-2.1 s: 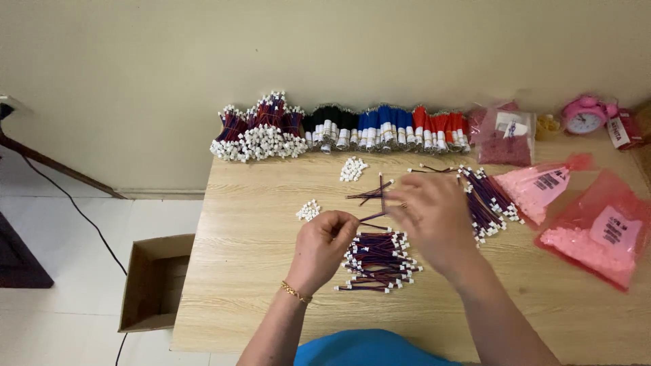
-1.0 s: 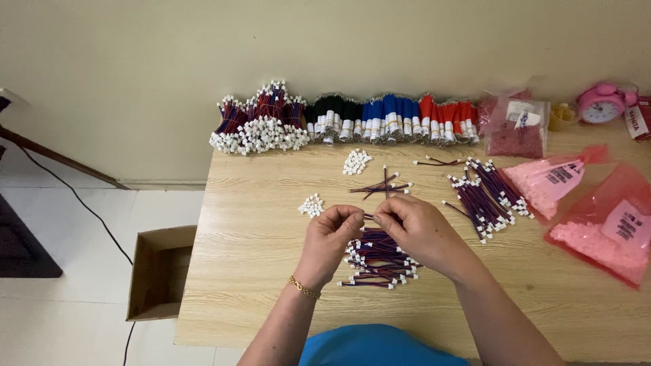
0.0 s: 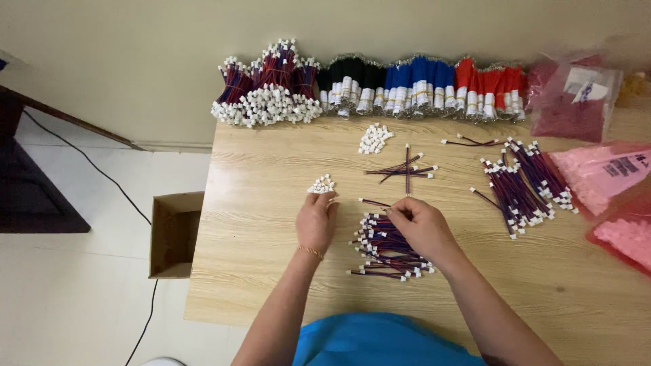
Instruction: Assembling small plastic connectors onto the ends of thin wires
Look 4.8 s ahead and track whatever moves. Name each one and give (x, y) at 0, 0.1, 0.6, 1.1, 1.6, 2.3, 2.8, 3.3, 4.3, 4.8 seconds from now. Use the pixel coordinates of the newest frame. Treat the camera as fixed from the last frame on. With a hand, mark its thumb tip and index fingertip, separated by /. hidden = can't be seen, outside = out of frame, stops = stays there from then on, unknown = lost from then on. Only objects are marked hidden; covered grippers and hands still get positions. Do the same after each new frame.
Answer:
thin red-and-blue wire with white connector: (388, 210) (389, 209) (387, 211) (392, 223) (388, 225) (389, 228) (387, 225) stops
left hand: (337, 205)/(336, 197) (336, 201)/(335, 193) (334, 198)/(331, 197) (324, 199)/(322, 201) (375, 220)/(382, 215) (381, 225)/(383, 222) (378, 223)/(381, 218) (367, 216)/(375, 208) (374, 218)/(380, 212) (370, 213)/(376, 208)
right hand: (391, 217)/(392, 217) (392, 213)/(393, 215) (392, 217)/(392, 220) (394, 229)/(393, 231) (393, 232)/(394, 235) (392, 237)/(392, 239) (393, 235)/(391, 235) (395, 234)/(395, 235) (390, 237)/(389, 242) (388, 239)/(390, 241)

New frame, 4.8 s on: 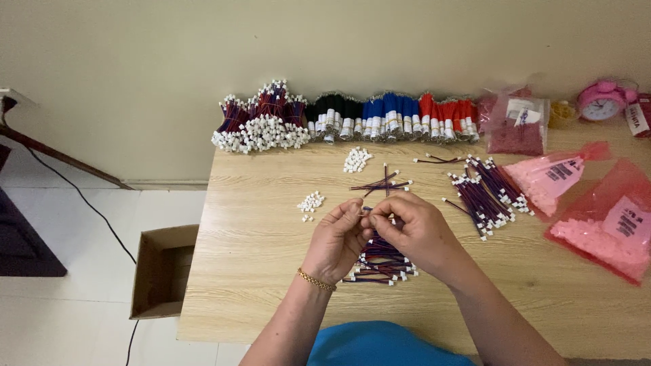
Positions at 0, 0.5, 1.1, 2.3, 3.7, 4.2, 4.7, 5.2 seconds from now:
thin red-and-blue wire with white connector: (387, 181) (387, 181) (387, 181) (387, 181) (373, 215) (379, 204) (364, 219) (363, 215)
left hand: (356, 208)/(361, 204) (356, 209)/(360, 204) (357, 208)/(363, 204) (350, 230)/(350, 224) (370, 224)/(377, 217) (343, 219)/(347, 222) (359, 223)/(362, 227) (345, 209)/(353, 213)
right hand: (372, 217)/(374, 219) (376, 213)/(380, 218) (380, 212)/(385, 217) (385, 201)/(390, 208) (381, 218)/(376, 214) (416, 191)/(421, 174) (371, 222)/(370, 222) (377, 219)/(378, 222)

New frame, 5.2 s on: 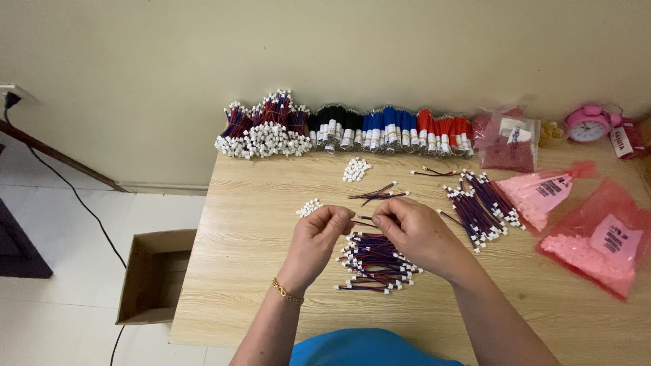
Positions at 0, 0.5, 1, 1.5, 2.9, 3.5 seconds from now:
thin red-and-blue wire with white connector: (363, 219) (362, 217) (368, 238) (364, 225) stops
left hand: (347, 212)/(355, 216) (352, 216)/(356, 220) (325, 240)/(323, 237) (312, 228)/(310, 227) (346, 226)/(354, 221) (349, 226)/(354, 223)
right hand: (378, 221)/(378, 224) (373, 213)/(368, 213) (369, 240)/(370, 239) (368, 229)/(369, 231) (369, 232)/(375, 236) (370, 232)/(374, 234)

